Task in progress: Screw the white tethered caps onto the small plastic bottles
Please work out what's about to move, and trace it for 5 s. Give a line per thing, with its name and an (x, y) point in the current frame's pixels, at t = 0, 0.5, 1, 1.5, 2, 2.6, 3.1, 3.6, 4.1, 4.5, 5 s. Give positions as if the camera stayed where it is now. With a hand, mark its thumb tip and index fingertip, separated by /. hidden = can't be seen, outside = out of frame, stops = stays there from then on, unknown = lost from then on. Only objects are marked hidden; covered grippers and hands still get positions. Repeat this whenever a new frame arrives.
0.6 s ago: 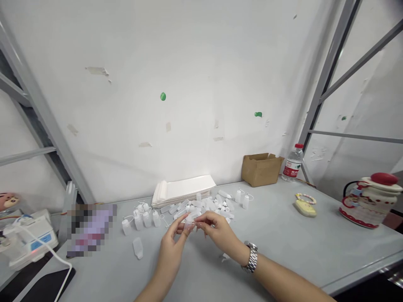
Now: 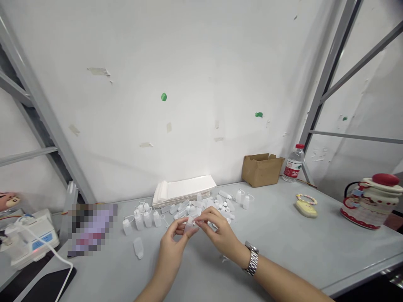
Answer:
small translucent plastic bottle: (189, 225) (191, 230) (192, 227) (193, 228) (194, 230) (193, 228) (192, 228) (192, 224) (192, 225) (192, 224) (183, 219)
left hand: (195, 226)/(189, 220) (199, 232)/(194, 222) (196, 228)/(191, 221) (199, 230)/(185, 211) (199, 232)/(187, 212) (193, 231)/(187, 214) (192, 231)/(188, 214) (192, 230)/(192, 219) (193, 230)/(192, 223) (194, 230)/(191, 219) (186, 220)/(183, 211)
right hand: (200, 222)/(193, 221) (197, 226)/(191, 227) (199, 219)/(194, 223) (197, 221)/(195, 221) (194, 227)/(191, 229) (195, 227)/(193, 225) (198, 225)/(195, 218) (200, 220)/(197, 213) (204, 217)/(200, 208) (204, 218)/(200, 210) (210, 206)/(205, 202)

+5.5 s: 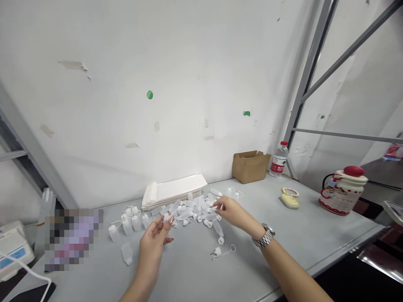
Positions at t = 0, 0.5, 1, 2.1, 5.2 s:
small translucent plastic bottle: (167, 220) (170, 220) (170, 221) (179, 224) (181, 227)
white bottle cap: (220, 241) (221, 241) (220, 241) (193, 212) (186, 220)
left hand: (169, 218)/(165, 215) (173, 220)/(168, 215) (174, 221)/(168, 215) (182, 226)/(181, 218) (185, 229)/(185, 216)
right hand: (219, 210)/(213, 209) (231, 242)/(218, 241) (225, 241)/(220, 244) (193, 216)/(192, 214) unknown

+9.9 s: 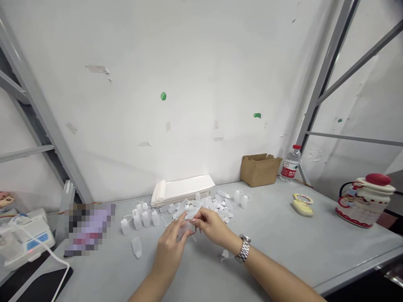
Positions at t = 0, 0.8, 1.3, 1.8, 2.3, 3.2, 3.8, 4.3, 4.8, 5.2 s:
small translucent plastic bottle: (188, 226) (188, 223) (186, 222) (184, 218) (184, 219) (176, 222) (181, 227) (185, 227) (187, 226) (184, 224)
white bottle cap: (192, 221) (191, 219) (188, 215) (184, 213) (184, 213) (177, 211) (182, 215) (186, 217) stops
white cap with tether ring: (225, 254) (225, 254) (225, 254) (225, 255) (214, 240) (196, 215) (196, 215) (194, 214) (196, 213) (193, 217)
left hand: (188, 229)/(188, 213) (186, 229)/(191, 218) (190, 223)/(185, 214) (188, 223)/(184, 215) (188, 223)/(184, 214) (178, 213)/(180, 207) (186, 215)/(189, 212) (188, 217)/(192, 212) (192, 221)/(192, 212) (187, 225)/(186, 211)
right hand: (192, 219)/(196, 224) (192, 216)/(196, 222) (241, 238)/(235, 234) (225, 265)/(219, 247) (213, 242)/(214, 244) (197, 204)/(192, 207) (198, 212)/(196, 210) (198, 209)/(196, 212) (200, 206)/(200, 213) (196, 210)/(193, 217)

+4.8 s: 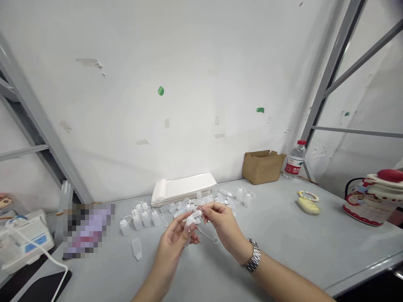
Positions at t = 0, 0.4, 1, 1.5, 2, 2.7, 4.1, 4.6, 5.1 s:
left hand: (193, 222)/(193, 212) (188, 227)/(186, 211) (187, 231)/(191, 214) (192, 232)/(195, 215) (190, 232)/(195, 215) (190, 232)/(195, 215) (192, 234)/(195, 218) (190, 230)/(191, 214) (191, 230)/(192, 214)
right hand: (202, 206)/(201, 213) (197, 211)/(194, 218) (203, 207)/(198, 216) (202, 208)/(200, 213) (200, 209)/(198, 216) (200, 210)/(199, 217) (196, 213)/(198, 222) (202, 206)/(198, 210) (200, 209)/(198, 212)

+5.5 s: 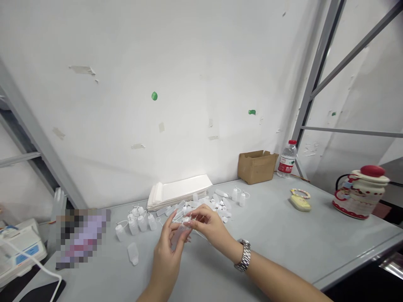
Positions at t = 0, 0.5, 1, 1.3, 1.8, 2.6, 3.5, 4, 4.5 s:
small translucent plastic bottle: (183, 229) (188, 227) (237, 204) (236, 204) (237, 205) hidden hidden hidden (237, 203)
white bottle cap: (186, 221) (192, 222) hidden hidden hidden hidden hidden hidden (238, 199)
small translucent plastic bottle: hidden hidden hidden hidden hidden hidden (222, 212) (216, 209) (196, 242)
left hand: (185, 228)/(176, 211) (189, 229)/(179, 211) (188, 229)/(185, 216) (187, 227)/(185, 216) (187, 228)/(185, 217) (187, 228)/(186, 217) (188, 229)/(186, 217) (189, 232)/(190, 217) (186, 238)/(197, 224)
right hand: (187, 221)/(187, 217) (188, 222)/(189, 219) (236, 197)/(237, 197) (236, 199)/(236, 197) (237, 198)/(238, 198) (222, 205)/(221, 205) (232, 213)/(226, 213) (219, 212)/(219, 211) (194, 231)/(201, 240)

